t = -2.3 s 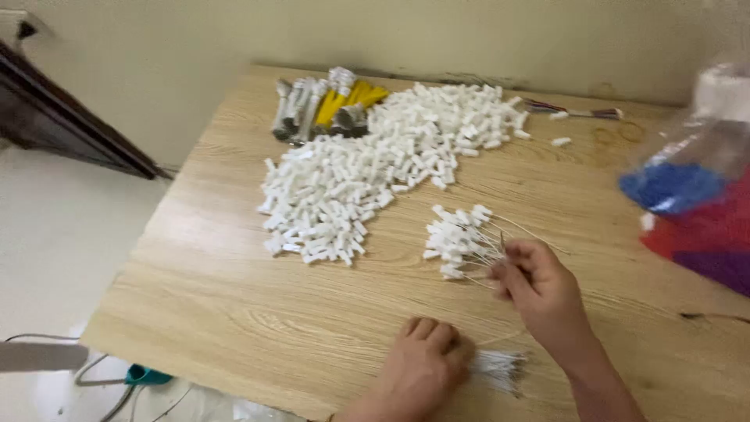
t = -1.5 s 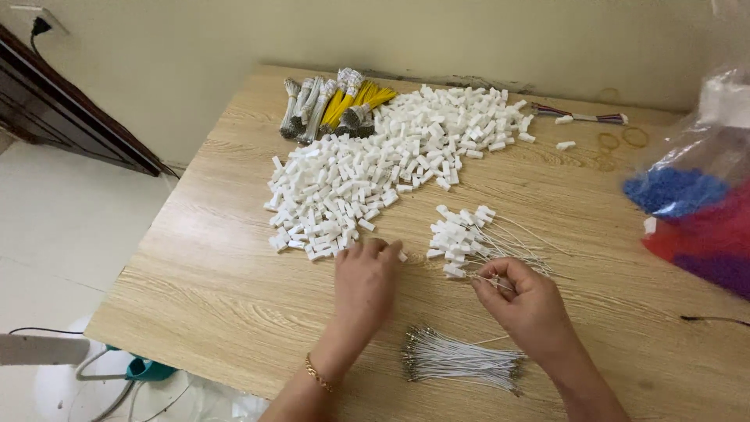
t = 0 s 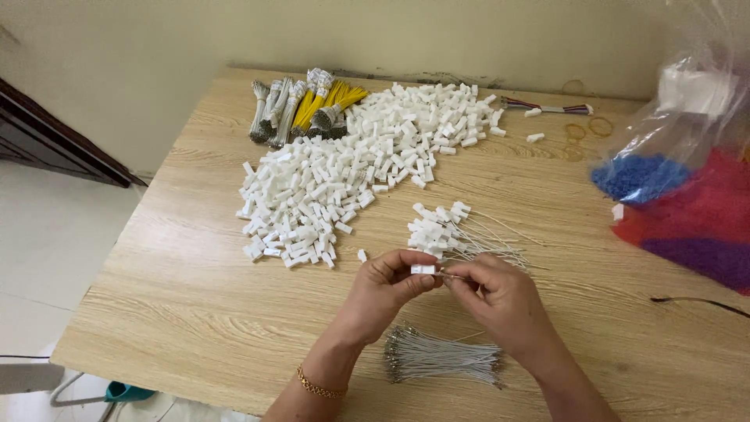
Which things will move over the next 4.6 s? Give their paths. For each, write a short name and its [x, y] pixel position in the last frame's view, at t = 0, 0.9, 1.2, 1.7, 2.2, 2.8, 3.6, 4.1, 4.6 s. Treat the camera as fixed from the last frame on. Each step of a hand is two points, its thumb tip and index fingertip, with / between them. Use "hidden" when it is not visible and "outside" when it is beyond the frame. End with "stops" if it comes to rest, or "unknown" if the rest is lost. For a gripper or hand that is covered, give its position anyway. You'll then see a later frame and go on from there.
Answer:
white plastic connector: [362, 256] [362, 256] [362, 256] hidden hidden [422, 267] [432, 266] [433, 264] [438, 264]
thin white wire: [455, 275] [463, 274] [460, 280] [458, 253] hidden hidden hidden hidden hidden
thin white wire: hidden hidden hidden hidden [466, 251] [460, 274] stops
left hand: [429, 278]/[435, 262] [437, 280]/[442, 264] [439, 283]/[444, 270] [383, 260]/[376, 230] [374, 263]/[370, 251] [407, 249]/[416, 242] [417, 247]/[426, 262] [421, 246]/[424, 256] [427, 250]/[426, 258]
right hand: [451, 285]/[446, 275] [454, 279]/[458, 275] [450, 287]/[451, 280] [458, 263]/[447, 254] [458, 264]/[453, 253] [451, 281]/[447, 270] [451, 278]/[450, 266] stops

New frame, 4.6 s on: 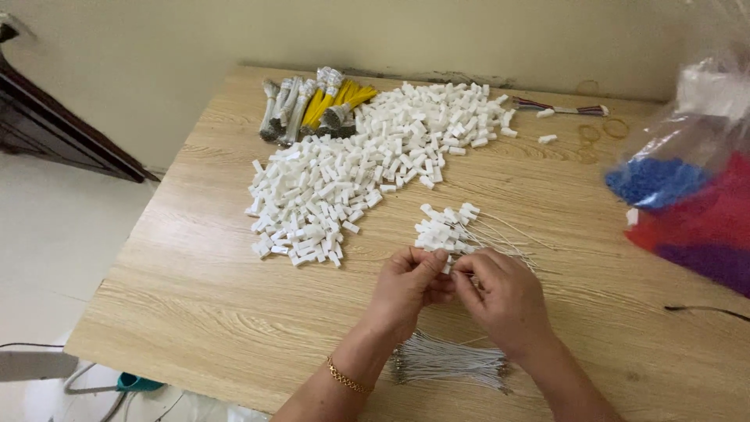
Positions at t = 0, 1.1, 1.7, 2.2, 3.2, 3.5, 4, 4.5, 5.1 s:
small bunch of white wires: hidden hidden [471, 284] [486, 272] stops
white plastic connector: [446, 266] [453, 287] stops
thin white wire: [466, 273] [497, 291] hidden hidden hidden hidden hidden hidden hidden
left hand: [435, 252]/[434, 260] [342, 233]/[344, 231] [407, 258]/[408, 250] [443, 290]/[450, 281] [437, 268]/[448, 272] [427, 262]/[439, 267] [446, 271]/[454, 268] [447, 270]/[455, 262] [450, 271]/[454, 274]
right hand: [455, 277]/[462, 269] [419, 366]/[437, 355] [459, 289]/[456, 282] [475, 279]/[470, 273] [466, 284]/[464, 275] [467, 279]/[459, 269] [466, 281]/[466, 277] [471, 276]/[465, 275] [467, 280]/[462, 271]

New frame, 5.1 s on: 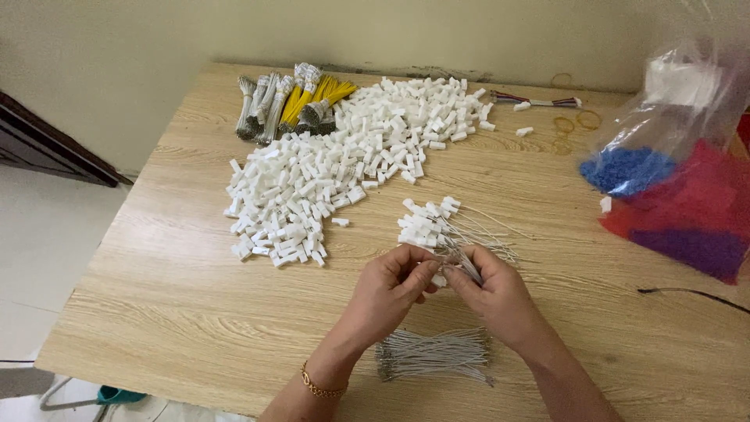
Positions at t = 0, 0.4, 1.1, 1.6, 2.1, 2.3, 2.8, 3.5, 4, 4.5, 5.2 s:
small bunch of white wires: [468, 266] [474, 262] [462, 269] [461, 267] [452, 264] [457, 252] [467, 250] [470, 260] [470, 260] [470, 258] [459, 261]
white plastic connector: [340, 220] [340, 220] [340, 220] [340, 220] [340, 220] [340, 220] hidden hidden [427, 250] [431, 251] hidden
left hand: [432, 264]/[436, 267] [429, 260]/[436, 264] [416, 252]/[427, 258] [416, 249]/[426, 255] [419, 248]/[427, 256] [389, 228]/[388, 217] [342, 229]/[348, 224] [437, 259]/[446, 256] [414, 242]/[423, 234] [418, 244]/[424, 245] [423, 248]/[426, 250]
right hand: [449, 272]/[444, 263] [451, 270]/[447, 265] [442, 273]/[444, 268] [444, 269]/[448, 267] [441, 270]/[448, 260] [448, 260]/[447, 258] [457, 258]/[459, 254] [454, 271]/[453, 264] [452, 271]/[456, 267] [452, 271]/[459, 260] [446, 268]/[450, 258]

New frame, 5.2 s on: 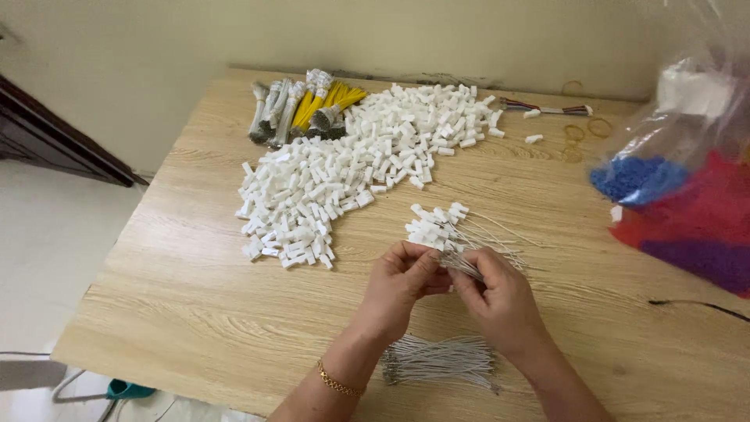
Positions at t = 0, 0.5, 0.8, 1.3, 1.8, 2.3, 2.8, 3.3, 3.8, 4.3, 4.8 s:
small bunch of white wires: [468, 267] [465, 253] [475, 246] [477, 255] [478, 262] [475, 259] [486, 257] [476, 261] [468, 264] [470, 251] [480, 253]
white plastic connector: hidden hidden hidden [363, 236] [437, 260] [437, 262] [436, 264] [440, 259] [443, 260] hidden hidden
left hand: [431, 253]/[434, 255] [401, 252]/[387, 233] [331, 241]/[314, 234] [365, 240]/[365, 227] [434, 263]/[443, 251] [438, 261]/[447, 263] [429, 253]/[435, 238] [426, 249]/[432, 247] [431, 252]/[434, 250] [416, 258]/[400, 226] [333, 270]/[336, 266]
right hand: [454, 274]/[458, 264] [460, 262]/[461, 253] [471, 256]/[475, 255] [468, 265]/[466, 267] [462, 274]/[461, 274] [461, 271]/[464, 278] [468, 267]/[464, 264] [460, 276]/[464, 269] [454, 273]/[459, 271] [474, 263]/[469, 246] [468, 261]/[469, 263]

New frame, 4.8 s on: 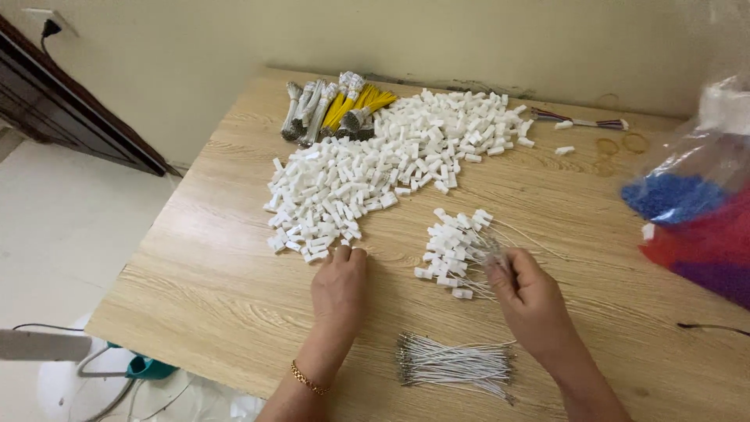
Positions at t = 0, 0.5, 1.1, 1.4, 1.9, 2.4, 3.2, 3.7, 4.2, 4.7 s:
small bunch of white wires: [502, 261] [499, 269] [500, 270] [495, 272] [495, 278] [491, 274] [487, 260] [504, 270] [507, 274] [513, 263]
white plastic connector: hidden [440, 270] [457, 270] [457, 270] [460, 269] [462, 267] hidden hidden hidden hidden
left hand: [353, 269]/[355, 265] [439, 276]/[445, 267] [445, 257]/[451, 257] [445, 255]/[449, 262] [449, 256]/[452, 264] [449, 256]/[452, 262] [381, 255]/[379, 238] [410, 256]/[411, 252] [459, 269]/[464, 272] [463, 264]/[466, 273]
right hand: [489, 269]/[490, 271] [481, 284]/[480, 280] [481, 285]/[483, 279] [478, 288]/[479, 277] [477, 286]/[485, 277] [476, 282]/[484, 286] [486, 266]/[484, 251] [484, 275]/[484, 277] [485, 281]/[483, 276] [497, 268]/[488, 268]

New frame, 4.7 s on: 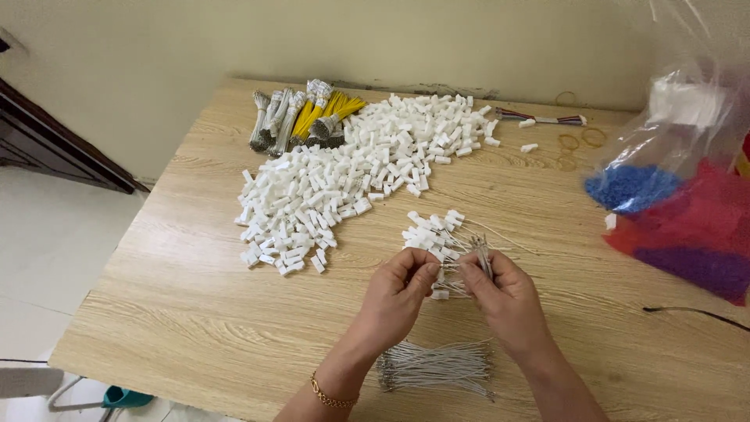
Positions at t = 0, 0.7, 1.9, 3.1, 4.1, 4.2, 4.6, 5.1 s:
small bunch of white wires: [484, 261] [475, 257] [465, 275] [470, 246] [476, 265] [477, 267] [470, 263] [460, 268]
left hand: [435, 266]/[439, 274] [434, 265]/[442, 265] [428, 265]/[433, 265] [330, 266]/[311, 258] [422, 253]/[422, 241] [421, 255]/[421, 243] [418, 257]/[419, 246] [432, 263]/[429, 253]
right hand: [469, 267]/[461, 267] [468, 264]/[461, 272] [449, 283]/[455, 279] [465, 248]/[459, 243] [456, 272]/[454, 264] [454, 270]/[453, 261] [452, 273]/[452, 264] [450, 277]/[452, 263]

